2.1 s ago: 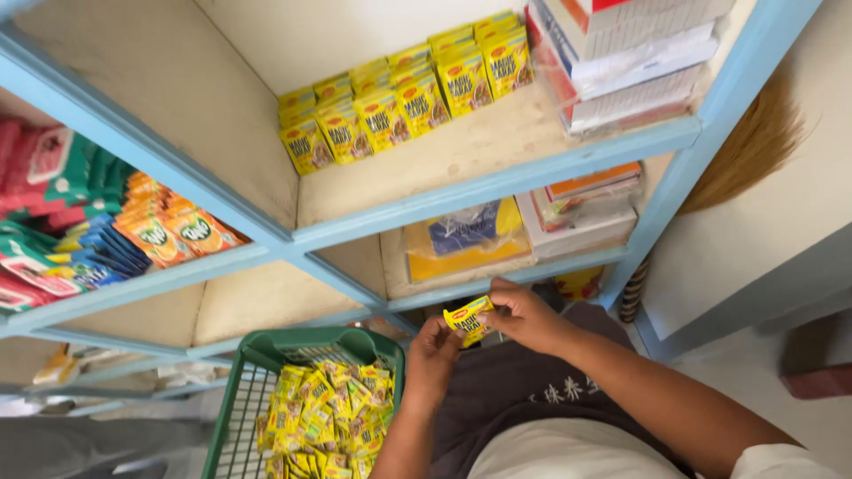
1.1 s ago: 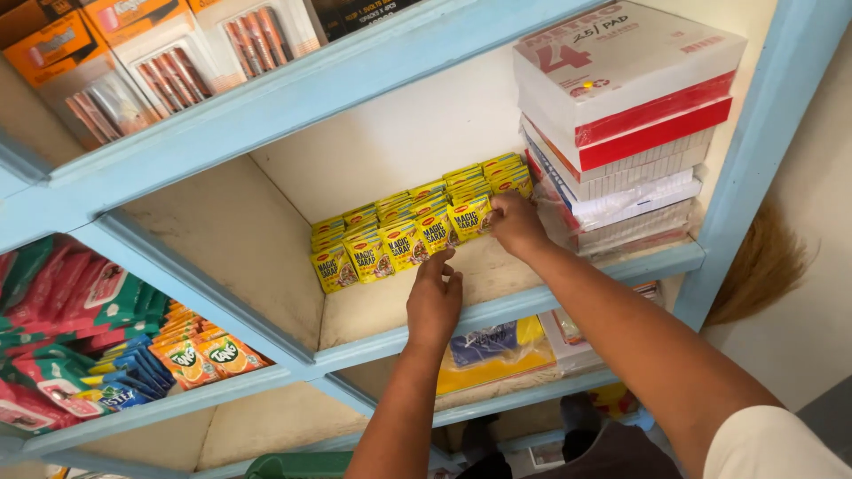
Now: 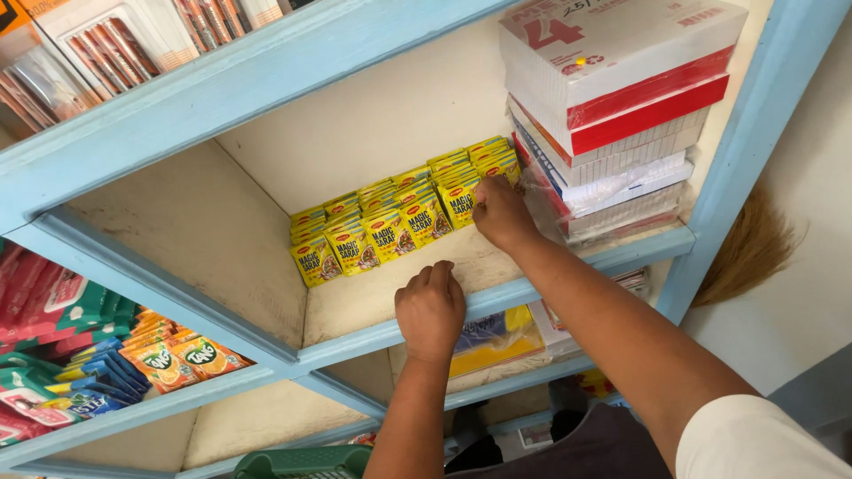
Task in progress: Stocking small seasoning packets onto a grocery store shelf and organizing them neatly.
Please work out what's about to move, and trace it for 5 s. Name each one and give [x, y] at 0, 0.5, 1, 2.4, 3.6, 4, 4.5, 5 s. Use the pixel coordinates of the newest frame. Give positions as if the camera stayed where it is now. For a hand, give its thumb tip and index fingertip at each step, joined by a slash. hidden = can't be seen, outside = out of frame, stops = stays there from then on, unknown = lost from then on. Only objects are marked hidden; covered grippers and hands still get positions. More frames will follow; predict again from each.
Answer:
yellow Magic Sarap seasoning packet: [462, 201] [462, 175] [462, 175] [462, 175] [462, 175] [462, 175] [462, 175] hidden
yellow Magic Sarap seasoning packet: hidden hidden hidden [384, 439] [437, 207] [444, 204] [447, 174] hidden
left hand: [447, 278]/[449, 268] [455, 285]/[458, 274] [351, 478]/[354, 463] [355, 446]/[358, 439] [429, 226]/[423, 220] [431, 211]/[425, 198] [431, 180]/[427, 171] [468, 172]/[466, 167]
right hand: [477, 208]/[482, 198] [477, 209]/[479, 201] [478, 217]/[482, 218] [473, 210]/[485, 209] [455, 202]/[458, 199] [460, 201]/[464, 198] [451, 237]/[440, 237] [439, 274]/[442, 267]

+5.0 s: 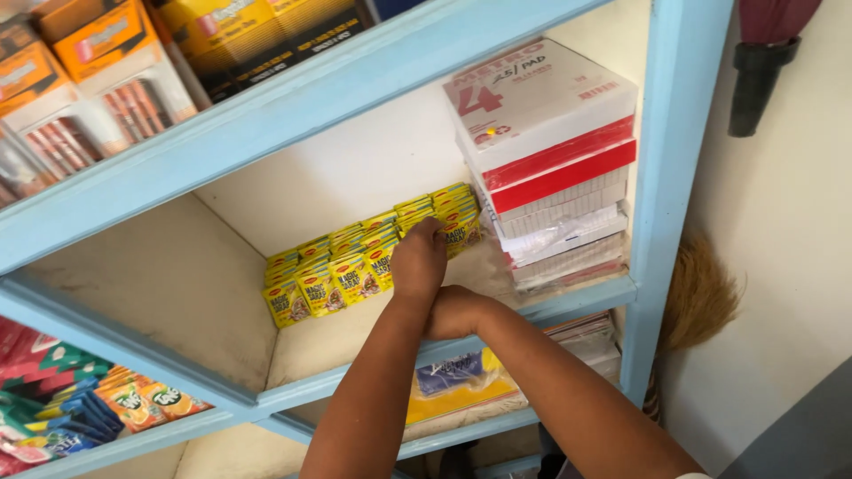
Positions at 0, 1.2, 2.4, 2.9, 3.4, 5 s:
left hand: [439, 233]/[439, 228] [446, 234]/[439, 220] [454, 246]/[468, 214] unknown
right hand: [412, 332]/[418, 323] [405, 339]/[408, 323] [424, 337]/[423, 322] [496, 320]/[496, 306] [442, 326]/[440, 313] [466, 301]/[468, 290]

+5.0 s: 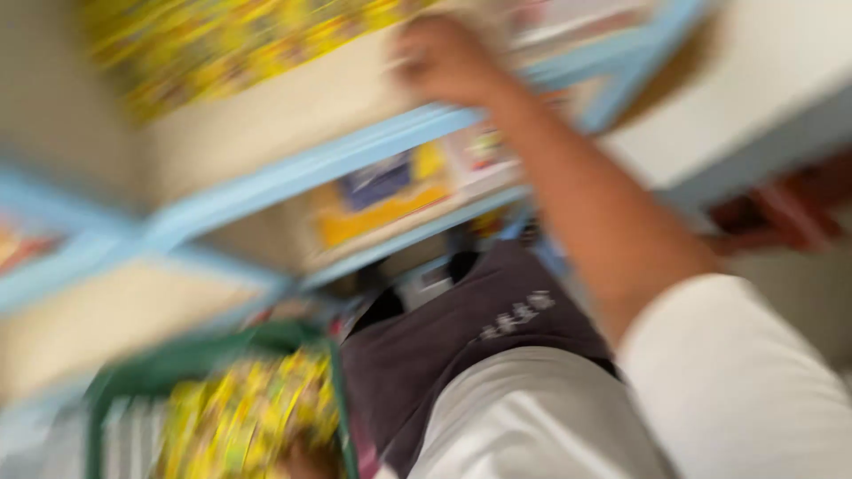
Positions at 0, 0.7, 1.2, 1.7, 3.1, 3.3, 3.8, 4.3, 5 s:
yellow Magic Sarap seasoning packet: hidden hidden hidden hidden [343, 58] [338, 50] [355, 45] [357, 37] [355, 21]
right hand: [400, 74]/[400, 57] [350, 45]/[358, 23] [338, 49]/[338, 25] [321, 82]/[310, 41] [364, 49]/[367, 37] [365, 46]/[371, 35] [378, 42]/[383, 38] [386, 40]/[400, 20] [371, 77]/[364, 67]

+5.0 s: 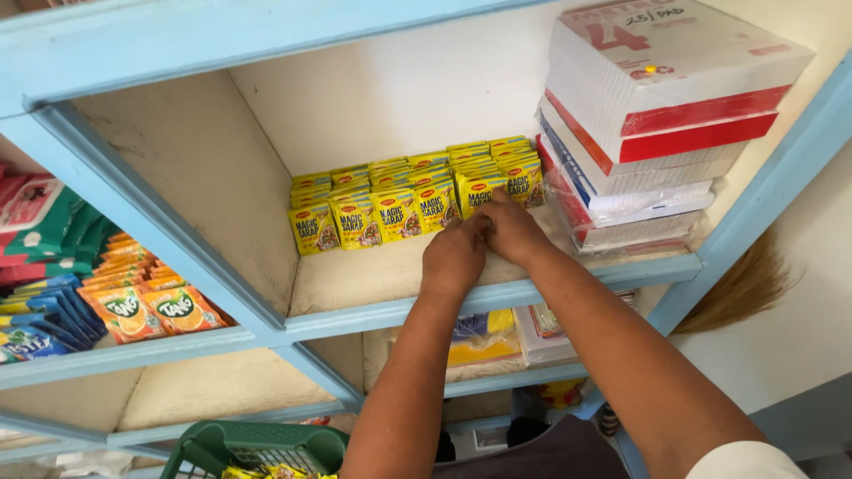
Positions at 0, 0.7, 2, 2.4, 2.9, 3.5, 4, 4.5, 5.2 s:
left hand: [479, 237]/[487, 223] [485, 240]/[491, 222] outside outside outside outside outside outside outside/[369, 467]
right hand: [481, 228]/[478, 221] [490, 230]/[486, 223] [500, 224]/[511, 228] [485, 231]/[490, 229] [500, 216]/[503, 217] [487, 216]/[488, 215] [402, 467]/[406, 466] outside [382, 467]/[380, 472]

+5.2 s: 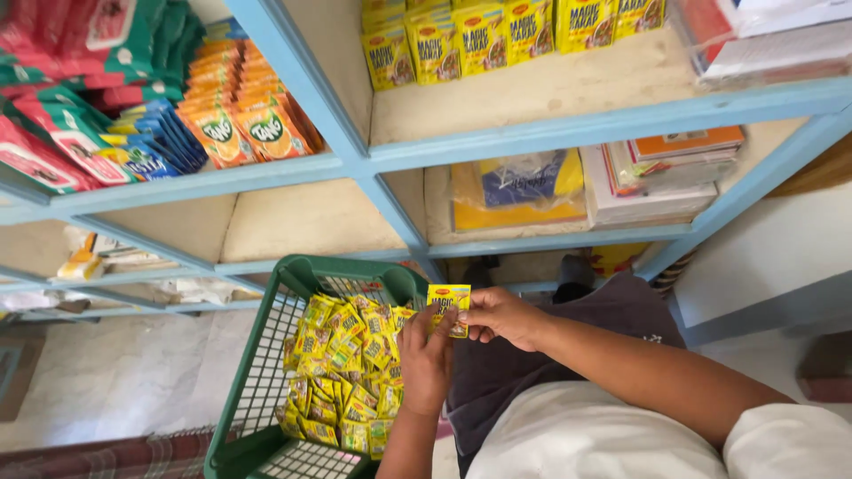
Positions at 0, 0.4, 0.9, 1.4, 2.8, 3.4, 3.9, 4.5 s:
yellow Magic Sarap seasoning packet: [449, 309] [489, 230] [544, 88] [547, 50] [543, 20] [547, 19] [536, 32] [536, 32]
left hand: [448, 338]/[453, 310] [464, 255]/[451, 223] [515, 104]/[510, 105] [520, 67]/[515, 64] [519, 57]/[508, 2] [529, 55]/[536, 34] [441, 230]/[451, 211] [415, 334]/[409, 310]
right hand: [460, 314]/[457, 319] [515, 232]/[521, 229] [564, 93]/[570, 78] [552, 102]/[550, 83] [535, 85]/[535, 54] [537, 85]/[530, 40] [536, 100]/[534, 76] [538, 84]/[540, 64]

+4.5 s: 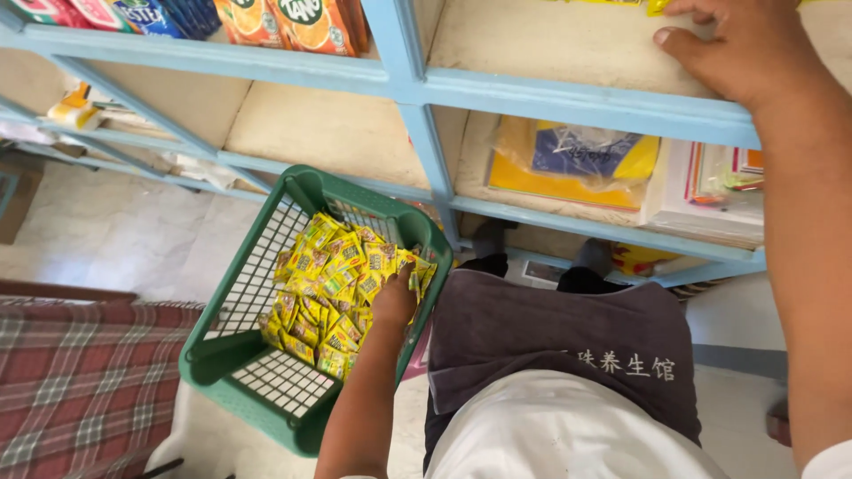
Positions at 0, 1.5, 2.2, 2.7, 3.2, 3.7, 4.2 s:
yellow Magic Sarap seasoning packet: hidden [490, 313] [506, 314] [516, 295] [535, 278] [630, 153] outside
left hand: [412, 289]/[411, 263] [466, 314]/[462, 286] [508, 331]/[508, 319] [510, 311]/[511, 307] [525, 287]/[520, 284] [604, 169]/[608, 146] [606, 10]/[592, 2]
right hand: [663, 42]/[676, 13] [507, 317]/[505, 312] [503, 330]/[511, 325] [532, 302]/[548, 303] [554, 289]/[569, 287] [674, 167]/[689, 170] [646, 13]/[675, 15]

